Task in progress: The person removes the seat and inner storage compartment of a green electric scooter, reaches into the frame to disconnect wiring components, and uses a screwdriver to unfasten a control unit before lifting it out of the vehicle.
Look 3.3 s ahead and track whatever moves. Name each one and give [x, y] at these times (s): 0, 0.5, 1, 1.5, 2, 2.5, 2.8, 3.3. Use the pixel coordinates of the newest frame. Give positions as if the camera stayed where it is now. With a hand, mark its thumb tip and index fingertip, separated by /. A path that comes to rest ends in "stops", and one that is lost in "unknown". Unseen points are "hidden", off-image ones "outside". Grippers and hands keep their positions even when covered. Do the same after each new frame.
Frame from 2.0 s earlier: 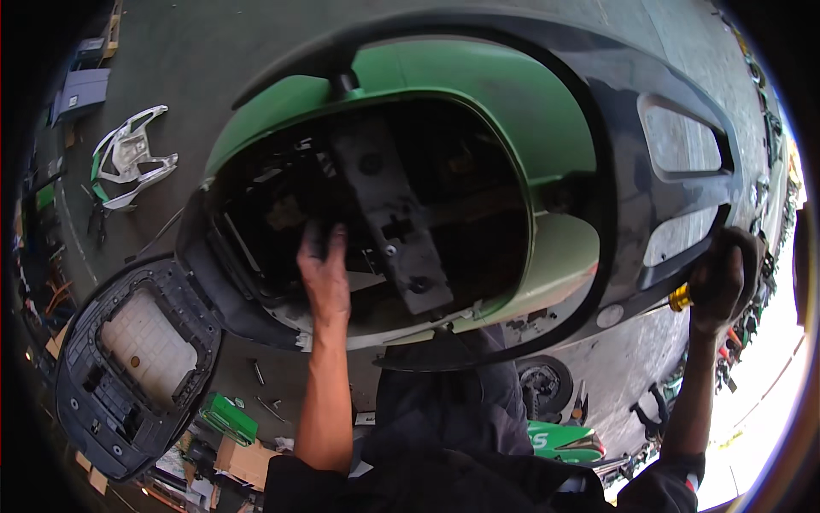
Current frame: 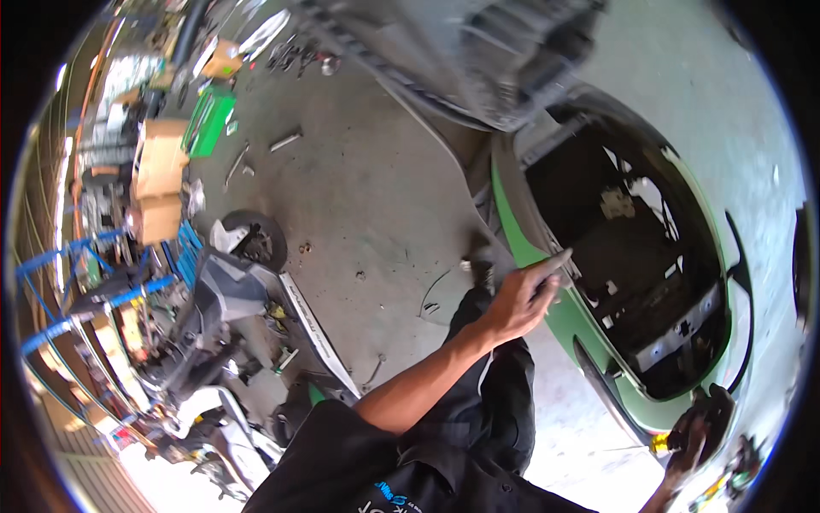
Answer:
yellow-handled screwdriver: [660, 444] [475, 256] [500, 105] [497, 94] hidden hidden hidden hidden
T-handle socket wrench: hidden hidden [285, 55] [285, 55] [285, 55] [285, 55] [286, 54] [256, 21]
left hand: [565, 283]/[575, 261] [334, 298]/[353, 294] [295, 299]/[303, 300] [259, 244]/[270, 252] [242, 147]/[250, 154] [226, 139]/[230, 145] [232, 130]/[237, 135] [236, 142]/[244, 147]
right hand: [698, 427]/[706, 400] [497, 244]/[515, 244] [495, 124]/[496, 133] [493, 128]/[498, 136] [313, 59]/[318, 64] [284, 66]/[288, 67] [272, 78]/[276, 80] [255, 32]/[261, 26]

